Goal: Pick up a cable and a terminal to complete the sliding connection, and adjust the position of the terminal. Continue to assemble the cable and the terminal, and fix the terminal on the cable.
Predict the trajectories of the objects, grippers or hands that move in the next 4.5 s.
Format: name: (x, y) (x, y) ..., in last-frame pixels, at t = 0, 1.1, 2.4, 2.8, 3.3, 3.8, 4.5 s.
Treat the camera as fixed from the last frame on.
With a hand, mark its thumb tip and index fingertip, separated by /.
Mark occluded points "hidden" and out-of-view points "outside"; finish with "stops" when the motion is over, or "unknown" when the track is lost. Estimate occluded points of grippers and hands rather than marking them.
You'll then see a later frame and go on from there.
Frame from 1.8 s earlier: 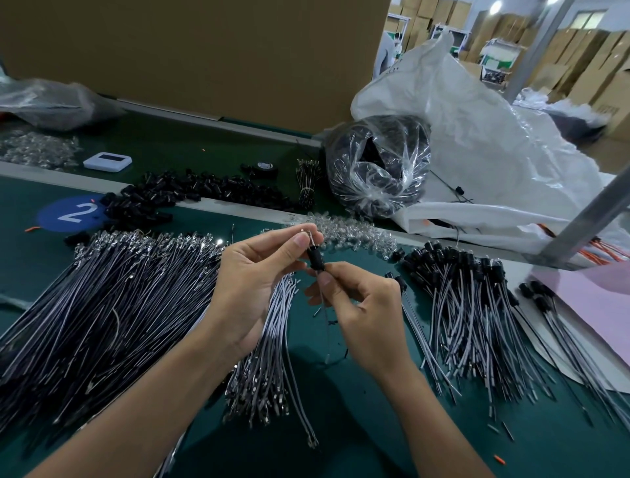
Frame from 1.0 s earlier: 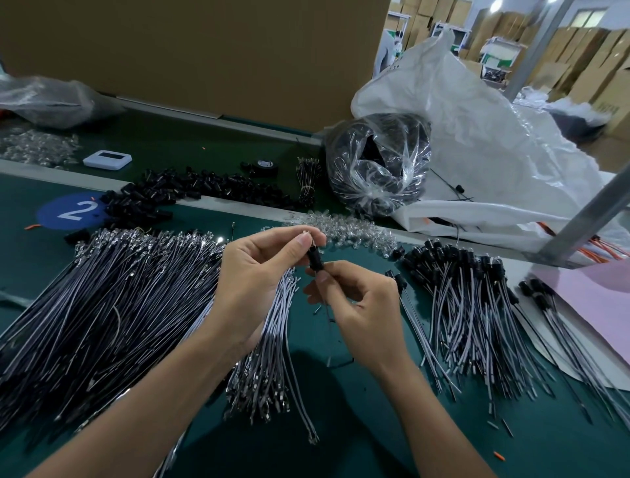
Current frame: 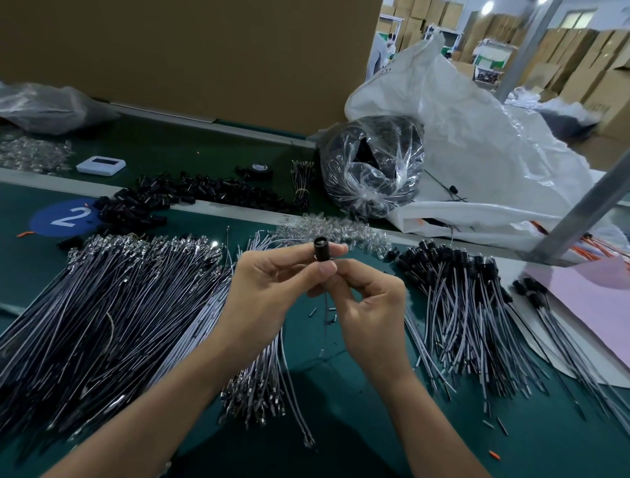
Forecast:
black socket with two wire leads: (322, 252) (311, 255) (330, 275) (335, 288) (398, 264) hidden hidden
left hand: (333, 267)/(342, 244) (315, 262)/(322, 263) (330, 285)/(340, 269) (332, 297)/(345, 283) (329, 258)/(339, 235) (244, 219)/(255, 216) (283, 276)/(286, 268)
right hand: (319, 267)/(310, 270) (387, 250)/(383, 255) (340, 269)/(340, 263) (341, 287)/(339, 280) (412, 258)/(401, 255) (503, 218)/(505, 220) (299, 278)/(295, 284)

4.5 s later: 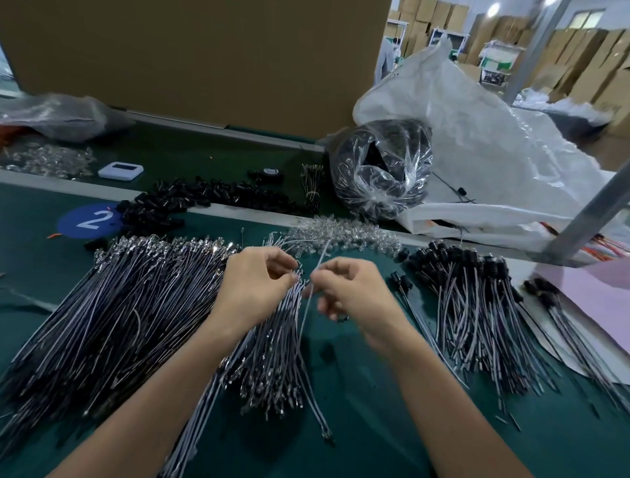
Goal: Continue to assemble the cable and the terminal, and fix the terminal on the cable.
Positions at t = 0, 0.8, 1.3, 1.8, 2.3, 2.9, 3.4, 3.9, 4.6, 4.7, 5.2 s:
light grey wire with metal terminal: (311, 288) (359, 286) (328, 299) (375, 245) (388, 250) (370, 263) (358, 260) stops
black wire with metal terminal: hidden hidden hidden (372, 267) (385, 273) (375, 289) (351, 258) (343, 257) stops
black plastic socket: hidden hidden hidden hidden hidden hidden hidden (296, 233) (313, 242) stops
left hand: (297, 276)/(300, 268) (207, 258)/(221, 253) (340, 236)/(354, 219) (373, 326)/(394, 322) (371, 329)/(387, 326) (253, 209)/(268, 190) (233, 202)/(237, 188) (295, 237)/(294, 226) (308, 241)/(305, 232) (309, 242)/(305, 231) (316, 248)/(313, 235)
right hand: (313, 277)/(310, 282) (354, 256)/(355, 263) (325, 271)/(315, 279) (369, 250)/(360, 254) (377, 250)/(373, 252) (363, 262)/(361, 264) (353, 264)/(352, 267) (351, 261)/(349, 267) stops

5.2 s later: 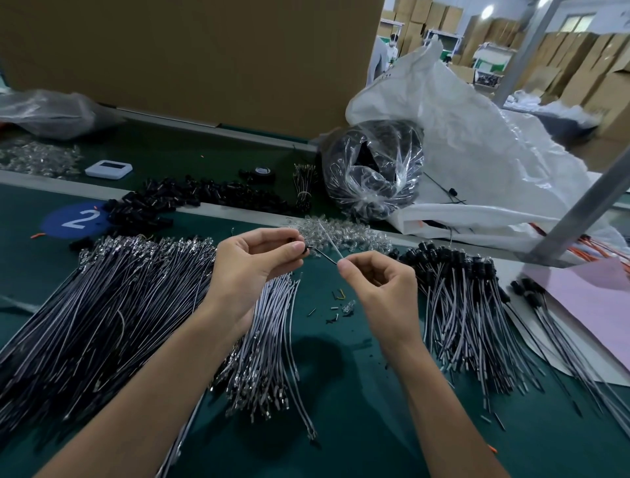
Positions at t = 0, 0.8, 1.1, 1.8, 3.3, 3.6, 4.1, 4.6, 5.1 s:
light grey wire with metal terminal: (342, 258) (328, 264) (337, 261) (339, 260) (345, 253) (337, 257) (345, 254) (344, 255) (336, 259)
black plastic socket: (302, 246) (315, 257) (315, 258) (320, 261) (326, 266) (322, 265) (318, 253) (318, 257) (329, 260)
left hand: (304, 249)/(301, 236) (327, 266)/(317, 247) (333, 270)/(321, 249) (342, 273)/(329, 249) (328, 258)/(337, 252) (321, 254)/(331, 258) (316, 254)/(313, 232) (328, 266)/(318, 230) (327, 264)/(315, 233)
right hand: (338, 260)/(337, 267) (327, 267)/(325, 272) (331, 264)/(330, 270) (338, 260)/(332, 275) (346, 252)/(339, 270) (338, 257)/(333, 274) (346, 253)/(341, 275) (345, 254)/(341, 276) (337, 259)/(334, 277)

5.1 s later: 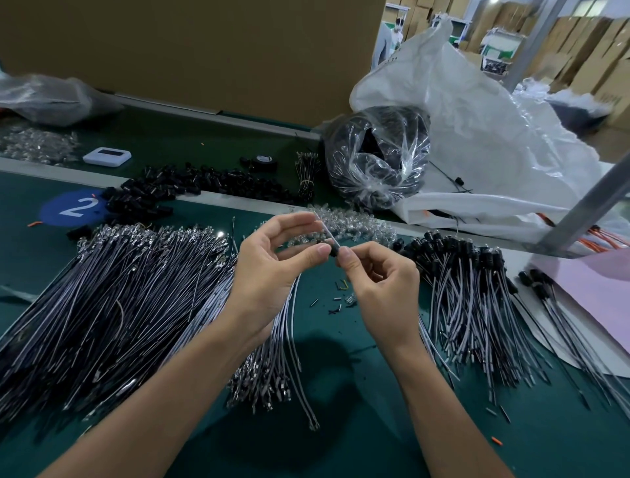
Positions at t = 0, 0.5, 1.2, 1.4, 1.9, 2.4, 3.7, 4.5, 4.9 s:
light grey wire with metal terminal: (340, 247) (343, 246) (347, 244) (348, 241) (351, 240) (333, 251) (333, 249) (334, 253) (338, 255)
black wire with metal terminal: hidden hidden (319, 239) (314, 241) (340, 264) (337, 253) (294, 231) (299, 236) (301, 236)
black plastic socket: (332, 248) (326, 243) (330, 249) (328, 247) (303, 229) (294, 226) (318, 240) (324, 247) (326, 248)
left hand: (330, 252)/(317, 221) (335, 256)/(332, 236) (331, 252)/(323, 227) (329, 258)/(325, 238) (292, 229)/(289, 218) (283, 225)/(281, 215) (307, 237)/(302, 232) (316, 243)/(310, 239) (320, 242)/(313, 236)
right hand: (341, 247)/(338, 265) (337, 246)/(336, 256) (341, 246)/(338, 256) (338, 246)/(341, 249) (345, 244)/(347, 240) (337, 253)/(336, 254) (339, 249)/(338, 256) (335, 256)/(336, 250) (330, 258)/(337, 244)

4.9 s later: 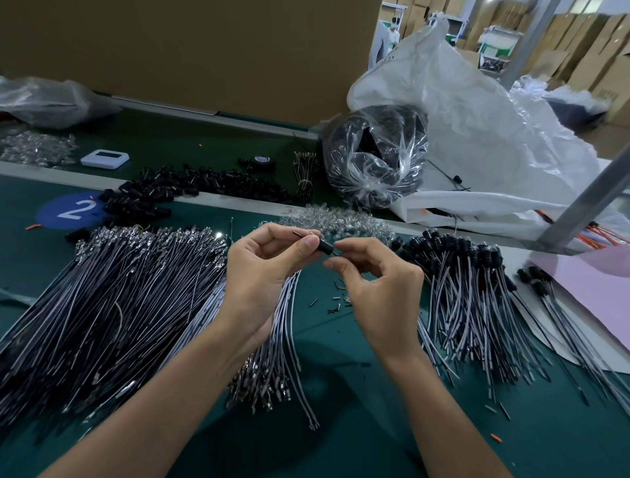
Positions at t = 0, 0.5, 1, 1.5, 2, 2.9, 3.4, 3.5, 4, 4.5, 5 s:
light grey wire with metal terminal: (336, 254) (333, 247) (334, 252) (312, 241) (292, 226) (326, 282) (328, 293) (327, 292) (326, 295) (332, 296) (333, 296)
black wire with metal terminal: (299, 236) (291, 234) (296, 237) (306, 245) (292, 229) (329, 285) (332, 297) (331, 297) (330, 300) (336, 304) (337, 304)
black plastic socket: (324, 247) (318, 242) (324, 249) (331, 256) (344, 251) (327, 253) (315, 254) stops
left hand: (318, 242)/(310, 236) (309, 243)/(311, 229) (315, 247)/(320, 234) (323, 250)/(329, 245) (246, 202)/(250, 201) (314, 237)/(318, 221) (319, 238)/(320, 227) (317, 234)/(316, 228) (308, 233)/(314, 226) (313, 238)/(312, 228) (315, 238)/(313, 228)
right hand: (328, 258)/(335, 244) (335, 251)/(334, 239) (339, 253)/(336, 253) (324, 262)/(340, 238) (338, 256)/(345, 247) (310, 272)/(307, 272) (309, 266)/(306, 268) (309, 267)/(304, 268) (307, 267)/(305, 271) (308, 269)/(307, 266) (311, 270)/(307, 265)

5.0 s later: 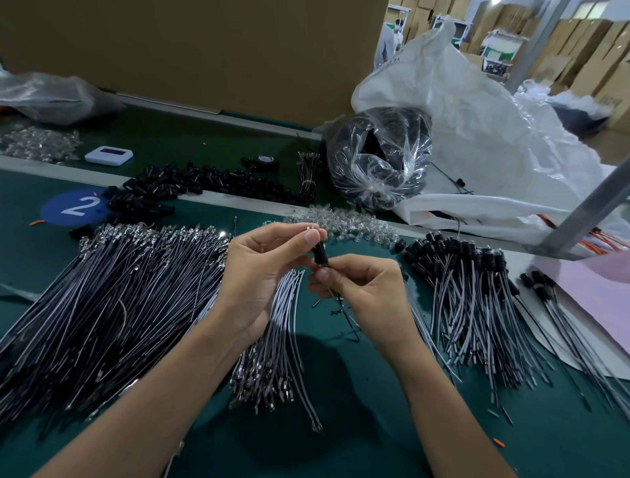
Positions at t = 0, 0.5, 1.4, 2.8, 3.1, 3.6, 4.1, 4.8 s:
light grey wire with metal terminal: (338, 298) (337, 301) (346, 297) (293, 278) (296, 297) hidden hidden hidden
black wire with metal terminal: (342, 306) (341, 310) (350, 305) (291, 282) (293, 301) hidden hidden hidden
black plastic socket: (320, 252) (321, 256) (329, 240) (307, 232) (325, 256) (328, 258) (336, 265) (341, 276)
small clear bulb: hidden hidden hidden hidden hidden (354, 239) (348, 260) (355, 273)
left hand: (322, 239)/(319, 229) (325, 243)/(324, 240) (335, 258)/(341, 242) (308, 247)/(312, 239) (327, 266)/(327, 259) (331, 271)/(336, 253) (334, 276)/(344, 259) (338, 287)/(351, 270)
right hand: (315, 271)/(312, 266) (313, 270)/(311, 264) (327, 260)/(320, 258) (382, 234)/(373, 226) (370, 237)/(377, 239) (358, 244)/(350, 241) (349, 265)/(344, 257) (360, 271)/(354, 272)

